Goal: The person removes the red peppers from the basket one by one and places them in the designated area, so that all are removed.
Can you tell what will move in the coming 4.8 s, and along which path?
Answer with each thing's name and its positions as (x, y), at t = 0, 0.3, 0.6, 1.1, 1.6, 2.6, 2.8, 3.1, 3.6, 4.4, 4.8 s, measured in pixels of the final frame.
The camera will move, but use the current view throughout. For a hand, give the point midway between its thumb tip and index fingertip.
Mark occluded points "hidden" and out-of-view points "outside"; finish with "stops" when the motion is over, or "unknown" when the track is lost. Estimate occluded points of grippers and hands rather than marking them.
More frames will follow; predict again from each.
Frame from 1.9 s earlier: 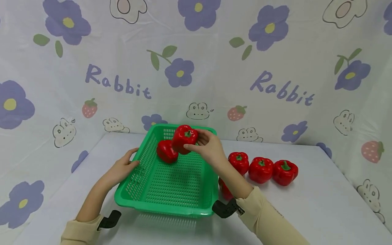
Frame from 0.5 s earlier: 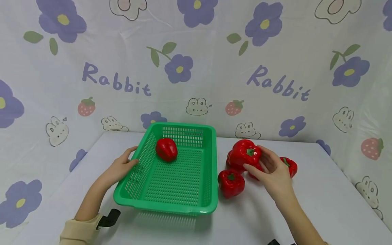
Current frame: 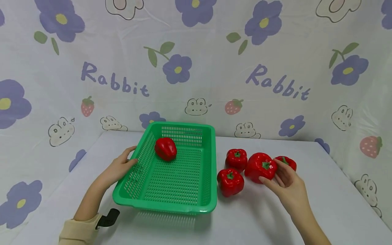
red bell pepper: (260, 167) (262, 176) (261, 183) (261, 186) stops
right hand: (265, 162) (266, 169) (264, 175) (264, 177) (263, 177) (269, 173) (271, 168) (270, 160) (263, 151) (240, 142) (230, 137)

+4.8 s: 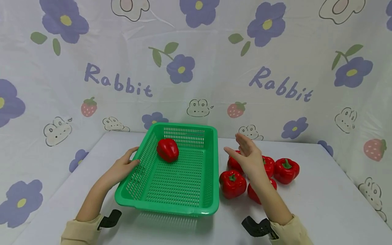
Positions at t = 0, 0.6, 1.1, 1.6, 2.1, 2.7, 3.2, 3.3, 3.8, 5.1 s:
right hand: (232, 138) (219, 134) (213, 130) (206, 127) (199, 125) (191, 130) (187, 133) (185, 133) (181, 135) (174, 146)

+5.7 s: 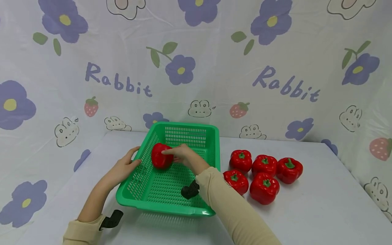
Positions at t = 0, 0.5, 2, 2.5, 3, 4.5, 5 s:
red bell pepper: (162, 157) (161, 159) (172, 139) (189, 141) (219, 145) (300, 187) (300, 195)
right hand: (174, 148) (169, 150) (178, 135) (195, 136) (224, 140) (302, 176) (299, 184)

